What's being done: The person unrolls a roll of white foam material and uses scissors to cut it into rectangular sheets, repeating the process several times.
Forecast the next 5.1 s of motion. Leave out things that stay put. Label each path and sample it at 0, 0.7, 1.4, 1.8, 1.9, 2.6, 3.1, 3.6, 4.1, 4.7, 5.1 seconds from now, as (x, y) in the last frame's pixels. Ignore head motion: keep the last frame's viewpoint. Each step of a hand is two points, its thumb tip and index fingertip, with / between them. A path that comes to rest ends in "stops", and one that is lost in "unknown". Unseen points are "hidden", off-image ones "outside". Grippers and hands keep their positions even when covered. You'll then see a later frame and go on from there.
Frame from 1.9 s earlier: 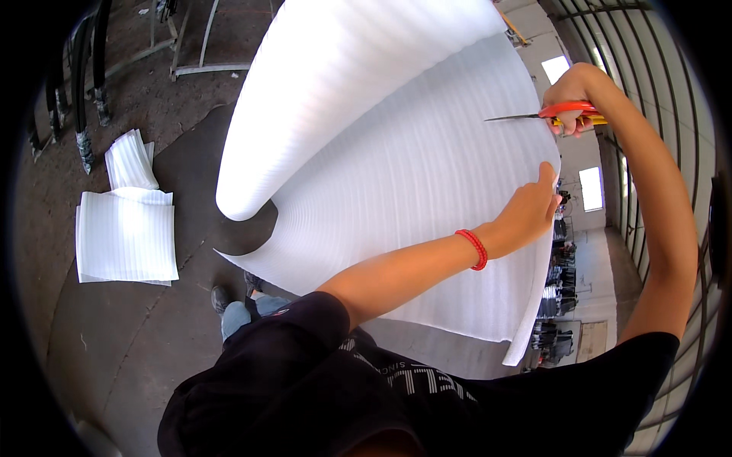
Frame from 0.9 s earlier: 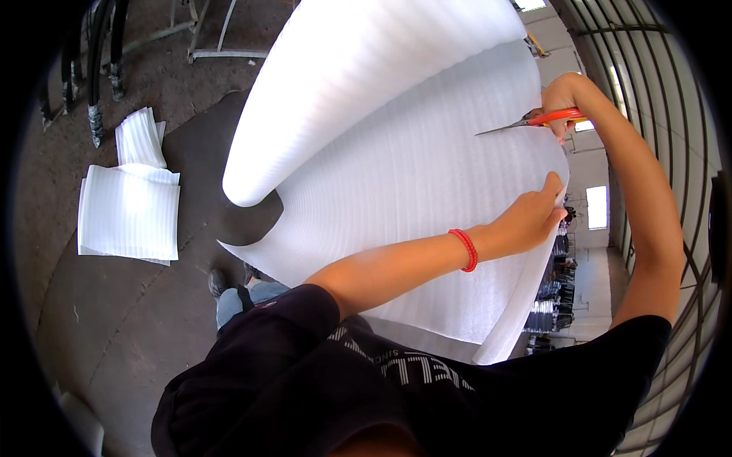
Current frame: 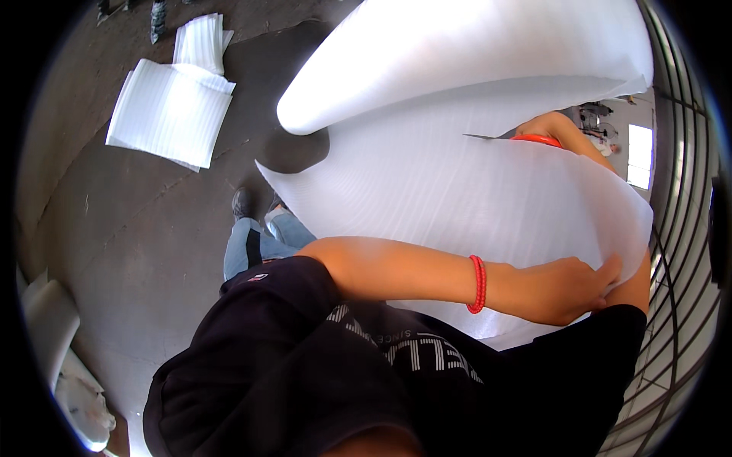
scissors with orange and yellow handles: (517, 138) (447, 86) (421, 85) (413, 88) (402, 84) (417, 109) (389, 106) (396, 116) (399, 116) (399, 113) (389, 110)
rectangular white foam sheet: (457, 206) (429, 44) (295, 145) (324, 120) (322, 124) (344, 195) (355, 173) (344, 165) stops
left hand: (596, 309)/(604, 277) (671, 82)/(648, 59) (194, 156)/(193, 151) (390, 104)/(384, 82) (382, 113)/(370, 94) (385, 141)/(373, 135) (379, 132)/(369, 129) (355, 131)/(345, 128) (350, 128)/(341, 125) (352, 122)/(342, 124) (350, 120)/(340, 122)
right hand: (515, 144)/(515, 145) (446, 91)/(448, 95) (419, 92)/(421, 97) (407, 91)/(404, 94) (410, 96)/(408, 100) (387, 111)/(391, 113) (387, 109)/(387, 110) (400, 120)/(396, 120) (401, 125)/(398, 126) (397, 122)/(399, 119) (392, 119)/(385, 117)

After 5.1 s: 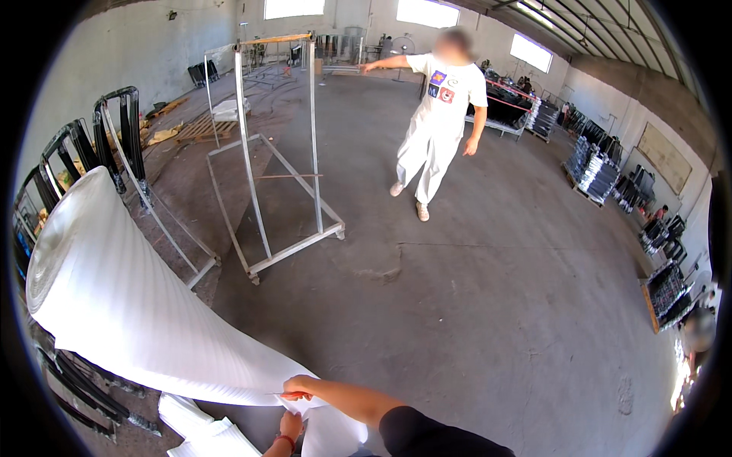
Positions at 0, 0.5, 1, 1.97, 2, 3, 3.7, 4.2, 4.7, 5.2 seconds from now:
scissors with orange and yellow handles: (292, 395) (292, 397) (291, 395) (292, 392) (292, 392) (364, 417) (348, 410) (345, 409) (315, 371) (303, 369)
left hand: (298, 413)/(298, 418) (300, 413)/(298, 418) (300, 413)/(298, 419) (310, 409)/(311, 415) (311, 409)/(312, 415) (316, 407)/(317, 414) (313, 406)/(314, 412) (315, 413)/(314, 414) (328, 399)/(331, 404) (344, 391)/(348, 392)
right hand: (300, 398)/(298, 399) (300, 400)/(299, 401) (300, 400)/(299, 401) (300, 393)/(302, 393) (300, 393)/(302, 393) (349, 420)/(353, 423) (338, 416)/(342, 420) (332, 416)/(337, 417) (311, 367)/(326, 368) (313, 365)/(313, 364)

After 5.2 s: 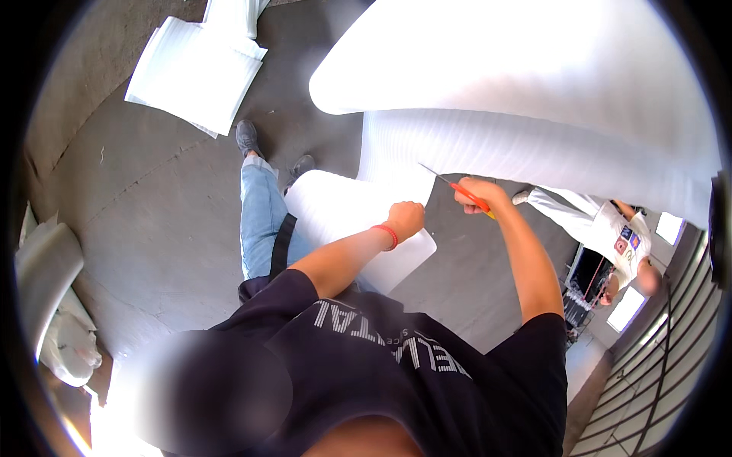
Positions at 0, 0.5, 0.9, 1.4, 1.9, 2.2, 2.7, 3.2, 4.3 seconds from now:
scissors with orange and yellow handles: (456, 187) (457, 184) (436, 169) (410, 163) (382, 156) (370, 153) (353, 151) (331, 180) (424, 229)
rectangular white foam sheet: (357, 219) (364, 229) (360, 237) (352, 255) (351, 283) (356, 307) (297, 299) (182, 218) (223, 119)
left hand: (417, 215)/(414, 217) (428, 228)/(425, 229) (420, 232)/(411, 239) (389, 258)/(380, 264) (350, 305)/(343, 309) (303, 341)/(299, 339) (205, 376)/(202, 379) (127, 225)/(136, 224) unknown
right hand: (467, 201)/(470, 202) (464, 194)/(465, 197) (445, 181)/(449, 184) (418, 171)/(421, 175) (390, 163)/(394, 166) (376, 157)/(381, 161) (354, 155)/(358, 157) (328, 188)/(325, 188) (429, 203)/(423, 207)

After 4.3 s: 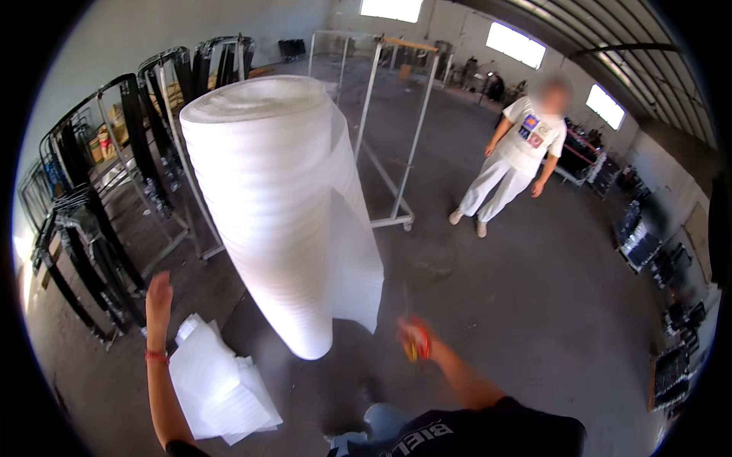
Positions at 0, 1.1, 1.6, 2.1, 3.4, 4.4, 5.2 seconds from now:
scissors with orange and yellow handles: (412, 331) (287, 87) (413, 118) (426, 138) (405, 129) (345, 58) (335, 66)
large white foam roll: (274, 206) (265, 221) (295, 181) (332, 209) (328, 187) (318, 144) (321, 133)
left hand: (161, 298)/(157, 286) (266, 214)/(248, 208) (214, 80)/(231, 101) (332, 145)/(294, 110) (292, 91)/(274, 87) (227, 164)/(201, 154) (103, 296)/(94, 291)
right hand: (395, 320)/(396, 325) (280, 84)/(267, 94) (388, 111)/(392, 116) (400, 135)/(408, 123) (380, 131)/(386, 112) (361, 45)/(340, 46) (343, 57)/(329, 62)

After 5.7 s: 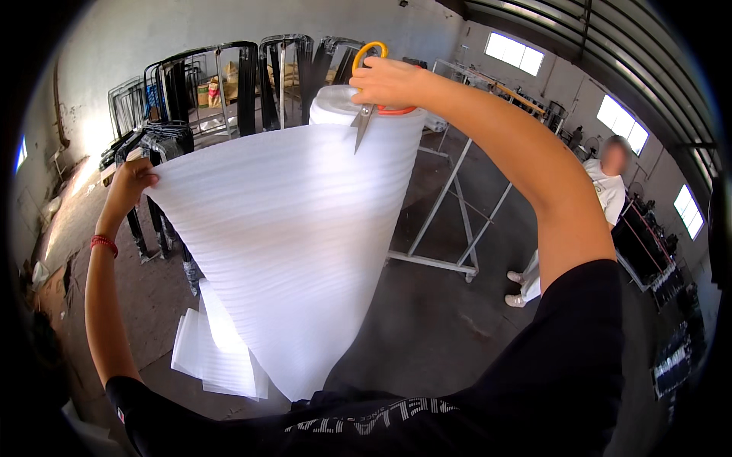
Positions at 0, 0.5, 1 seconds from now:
scissors with orange and yellow handles: (368, 103) (371, 103) (385, 116)
left hand: (154, 175)/(148, 178) (155, 195)/(149, 187) (288, 146)/(283, 141)
right hand: (378, 96)/(370, 97) (380, 96)/(381, 93) (394, 110)/(387, 109)

